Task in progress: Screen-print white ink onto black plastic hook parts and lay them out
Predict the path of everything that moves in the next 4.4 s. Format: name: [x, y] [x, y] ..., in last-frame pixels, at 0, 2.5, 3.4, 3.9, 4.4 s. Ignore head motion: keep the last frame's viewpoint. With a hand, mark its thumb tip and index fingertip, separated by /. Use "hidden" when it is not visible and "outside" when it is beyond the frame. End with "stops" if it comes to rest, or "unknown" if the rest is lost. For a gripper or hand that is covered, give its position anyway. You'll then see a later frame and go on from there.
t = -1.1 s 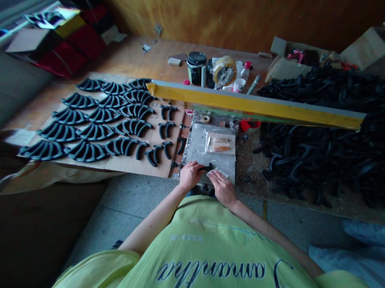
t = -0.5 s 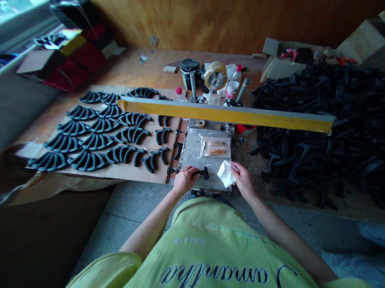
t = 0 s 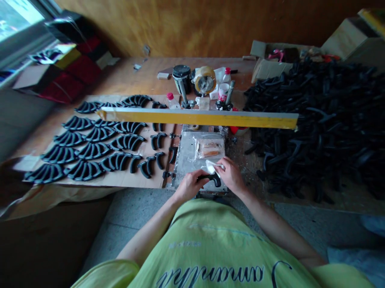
green mesh printing screen frame: [199, 120] hidden [188, 138] [200, 138] [207, 138]
clear bottle with red cap: [224, 86] [224, 86] [224, 86] [233, 78] [244, 69]
right hand: [215, 166]/[217, 169] [244, 72]/[241, 71] [242, 78]/[241, 76] unknown

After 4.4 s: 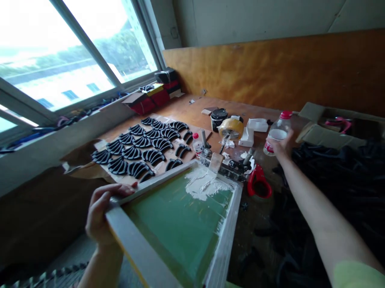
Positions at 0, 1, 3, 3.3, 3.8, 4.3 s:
green mesh printing screen frame: [179, 216] [163, 231] [181, 223] [178, 231] [181, 223] [180, 221]
clear bottle with red cap: [277, 134] [232, 202] [248, 149] stops
small wooden squeegee: [215, 163] [215, 163] [215, 163] [215, 163] [214, 176] [210, 176]
left hand: [107, 196]/[121, 189] [125, 226]/[132, 222] [111, 205]/[127, 198] [122, 221]/[131, 211] [143, 226]/[154, 214] [145, 226]/[156, 214]
right hand: [267, 138]/[280, 129] [235, 207]/[219, 185] [261, 144]/[270, 134] [239, 161]/[238, 151] [205, 182]/[209, 180] [201, 179]/[204, 180]

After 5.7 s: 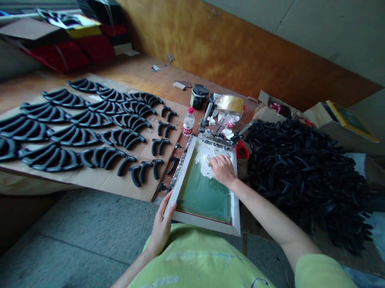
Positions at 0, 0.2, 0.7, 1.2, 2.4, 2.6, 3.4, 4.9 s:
small wooden squeegee: [209, 161] [211, 160] [222, 165] [229, 160] [216, 155] [211, 172] [223, 156] [205, 146]
right hand: [213, 165]/[212, 166] [213, 163]/[212, 164] [225, 165]/[222, 165] [234, 160]/[227, 159] [220, 159]/[217, 159] [216, 173]/[212, 173] [228, 156]/[220, 154] [207, 149]/[205, 148]

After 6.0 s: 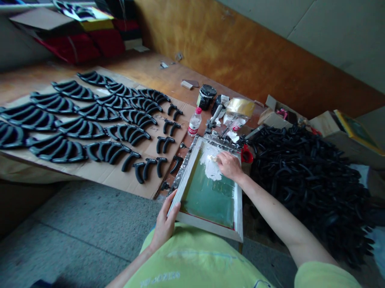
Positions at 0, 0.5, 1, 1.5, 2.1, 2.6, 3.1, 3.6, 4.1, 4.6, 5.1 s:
small wooden squeegee: [214, 159] [219, 158] [215, 161] [216, 159] [234, 160] [232, 162] [215, 165] [222, 159] [213, 150] [214, 150] [219, 156]
right hand: [220, 159]/[219, 159] [221, 160]/[219, 159] [219, 162]/[217, 162] [221, 163]/[218, 162] [238, 159]/[232, 158] [237, 164]/[229, 161] [219, 168]/[216, 168] [227, 162]/[225, 162] [217, 156]/[215, 155] [220, 154]/[218, 153] [221, 157]/[220, 159]

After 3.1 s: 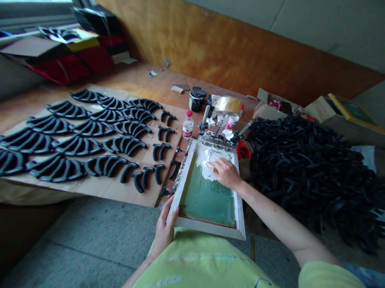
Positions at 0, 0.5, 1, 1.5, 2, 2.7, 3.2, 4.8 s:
small wooden squeegee: [211, 166] [217, 159] [207, 151] [209, 151] [214, 156] [209, 158] [214, 154] [218, 144]
right hand: [214, 168]/[212, 168] [222, 161]/[220, 161] [212, 156]/[210, 155] [214, 154]/[213, 153] [215, 157]/[215, 159] [215, 159]/[213, 159] [217, 157]/[217, 158] [220, 147]/[221, 138]

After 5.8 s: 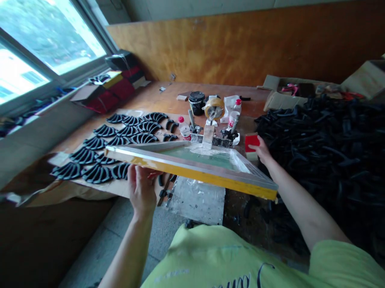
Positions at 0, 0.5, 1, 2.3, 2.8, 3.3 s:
red tape dispenser: [252, 144] [260, 204] [239, 259] [265, 191] [254, 152] [249, 149]
strip of clear tape: hidden hidden hidden [205, 203] [204, 200] [194, 190]
left hand: [141, 166]/[147, 164] [201, 191]/[206, 188] [207, 212]/[208, 214] [200, 210]/[201, 211] [194, 209]/[194, 207] [186, 203]/[184, 203]
right hand: [248, 145]/[256, 135] [265, 217]/[264, 184] outside/[235, 242] [252, 202]/[253, 178] [242, 157]/[249, 146] [237, 191]/[224, 175]

